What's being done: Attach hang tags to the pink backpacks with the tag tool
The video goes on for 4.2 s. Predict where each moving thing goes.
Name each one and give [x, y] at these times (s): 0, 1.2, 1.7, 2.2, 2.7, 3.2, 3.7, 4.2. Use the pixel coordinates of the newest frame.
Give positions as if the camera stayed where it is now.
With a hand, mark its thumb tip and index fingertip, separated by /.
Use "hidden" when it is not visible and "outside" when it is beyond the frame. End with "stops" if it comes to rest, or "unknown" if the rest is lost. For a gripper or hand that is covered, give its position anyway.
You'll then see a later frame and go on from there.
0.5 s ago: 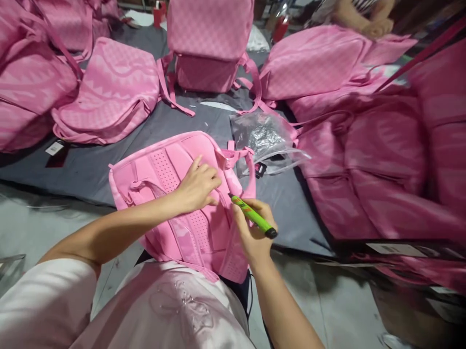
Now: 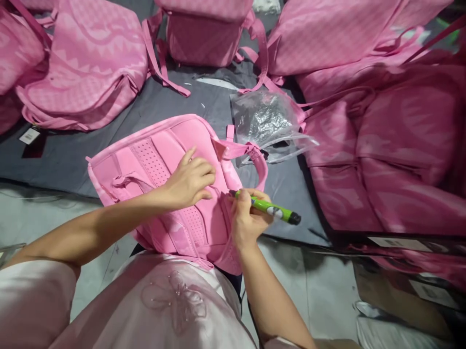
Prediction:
pink patterned backpack: [175, 189] [181, 199] [185, 186] [209, 257] [213, 234] [211, 220] [208, 215] [206, 212]
green pen-shaped tag tool: [265, 207] [253, 184] [249, 201] [244, 221] [239, 242] [249, 210] [243, 209] [245, 207]
left hand: [215, 191]/[209, 184] [217, 187]/[216, 182] [203, 182]/[210, 170] [220, 233]/[215, 218] [219, 183]/[248, 150] [222, 177]/[255, 152] [222, 178]/[251, 149] [219, 174]/[252, 151]
right hand: [237, 187]/[237, 188] [225, 179]/[226, 181] unknown

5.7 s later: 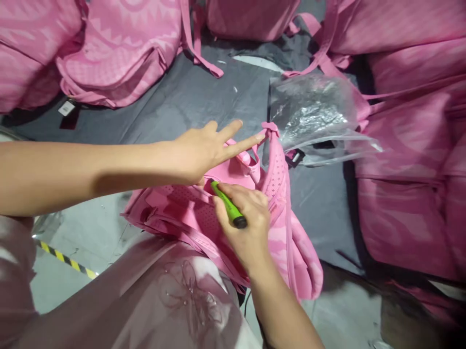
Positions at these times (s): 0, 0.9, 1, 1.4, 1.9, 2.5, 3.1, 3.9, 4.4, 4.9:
pink patterned backpack: [226, 218] [201, 217] [203, 215] [218, 219] [226, 216] [200, 207] [206, 205] [140, 260] [185, 223] [171, 214]
green pen-shaped tag tool: [229, 204] [209, 194] [202, 192] [195, 189] [193, 183] [239, 201] [256, 213] [296, 238] [216, 195] [194, 184]
black and pink hang tag: [294, 157] [294, 157] [294, 157] [294, 157] [294, 157] [294, 157] [296, 155] [226, 174] [195, 184] [182, 174]
left hand: [205, 178]/[259, 136] [175, 164]/[223, 138] [174, 164]/[223, 137] [177, 160]/[222, 135] [180, 160]/[221, 135] [180, 154]/[221, 135] [181, 152]/[220, 137] [212, 166]/[214, 164] [164, 186]/[159, 151] [164, 185]/[163, 155]
right hand: [218, 198]/[218, 189] [197, 190]/[197, 179] [190, 189]/[190, 180] [185, 185]/[185, 174] [186, 181]/[182, 171] [238, 184]/[231, 174] [286, 159]/[287, 163] [261, 201]/[252, 167] [219, 191]/[204, 188] [190, 179]/[189, 179]

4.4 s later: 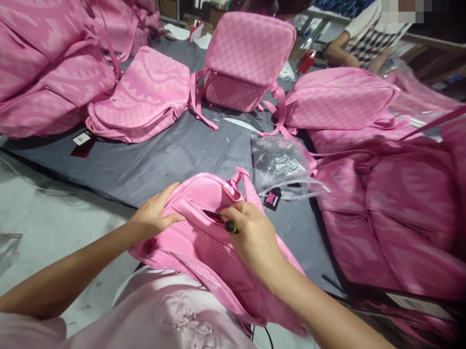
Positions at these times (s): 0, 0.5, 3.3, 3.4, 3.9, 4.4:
pink patterned backpack: [215, 250] [204, 242] outside stops
pink patterned backpack: [142, 97] [142, 97] [185, 159] [197, 203] [207, 209] [207, 212]
green pen-shaped tag tool: [231, 225] [210, 215] [261, 241] [269, 254] [247, 213] [242, 223]
black and pink hang tag: [213, 215] [200, 206] hidden hidden hidden hidden
left hand: [182, 216]/[177, 184] [180, 215]/[179, 187] [108, 130]/[110, 136] [107, 162]/[109, 158] [205, 255]/[211, 231] [258, 193]/[261, 188]
right hand: [233, 222]/[220, 218] [207, 211]/[204, 211] [251, 234]/[239, 212] [256, 243]/[246, 217] [240, 223]/[237, 209] [241, 227]/[239, 215]

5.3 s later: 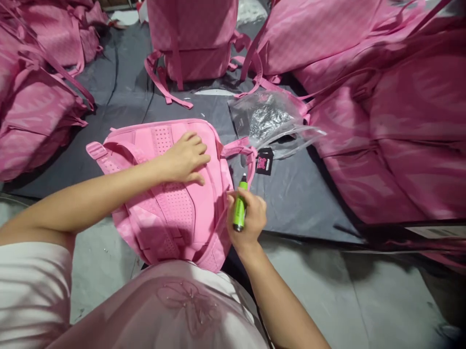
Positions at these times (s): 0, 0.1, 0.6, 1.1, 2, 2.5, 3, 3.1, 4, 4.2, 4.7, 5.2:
pink patterned backpack: [171, 194] [169, 192] [165, 181] [163, 177] [162, 186] [175, 251] [196, 229] [198, 227] [195, 219] [190, 216] [187, 215] [187, 213]
green pen-shaped tag tool: [240, 204] [246, 200] [241, 188] [241, 183] [259, 196] [230, 210] [204, 224] [210, 224] [219, 204] [219, 204] [212, 199] [214, 199]
left hand: [207, 184]/[201, 163] [208, 190]/[206, 171] [213, 184]/[206, 180] [211, 182]/[208, 182] [210, 191]/[202, 179] [195, 223]/[189, 217] [196, 181]/[203, 150] [199, 180]/[209, 147] [204, 182]/[226, 152] [203, 184]/[226, 152] [200, 182]/[226, 151] [201, 181]/[226, 151]
right hand: [227, 200]/[233, 189] [227, 193]/[234, 183] [227, 180]/[228, 184] [225, 176]/[226, 181] [235, 186]/[236, 190] unknown

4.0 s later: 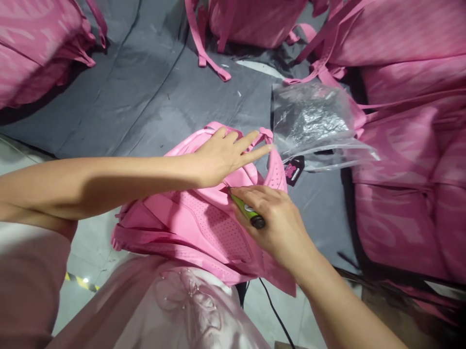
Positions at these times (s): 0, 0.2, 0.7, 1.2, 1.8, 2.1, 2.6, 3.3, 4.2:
pink patterned backpack: [208, 213] [203, 209] [199, 207] [200, 204] [208, 215] [216, 226] [223, 223] [217, 217] [212, 213]
green pen-shaped tag tool: [245, 208] [246, 209] [239, 201] [242, 202] [235, 202] [218, 193] [219, 193] [216, 191] [211, 187]
left hand: [228, 175]/[270, 146] [226, 178]/[270, 146] [223, 173]/[269, 145] [224, 173]/[269, 146] [201, 172]/[250, 127] [190, 166]/[237, 128] [186, 159]/[235, 135] [179, 164]/[234, 136] [188, 162]/[234, 137]
right hand: [233, 201]/[225, 193] [237, 203]/[228, 195] [228, 197]/[224, 191] [225, 195]/[225, 188] [217, 192]/[217, 183] [203, 187]/[203, 176] [204, 186]/[205, 174] [199, 181]/[199, 172] [198, 181]/[196, 170]

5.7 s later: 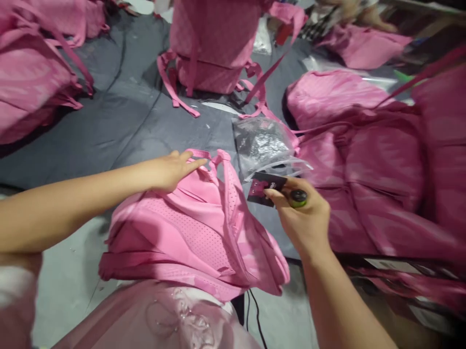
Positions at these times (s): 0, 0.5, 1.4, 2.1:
pink patterned backpack: [193, 233] [180, 236] [185, 240] [176, 266]
green pen-shaped tag tool: [297, 198] [199, 201] [200, 198] [163, 213]
black and pink hang tag: [265, 188] [187, 199] hidden hidden
left hand: [170, 180]/[205, 162] [169, 182]/[169, 157] [156, 210]/[148, 174] [150, 234]/[153, 193]
right hand: [262, 189]/[264, 186] [193, 202]/[189, 206] [194, 199]/[193, 198] [162, 213]/[161, 211]

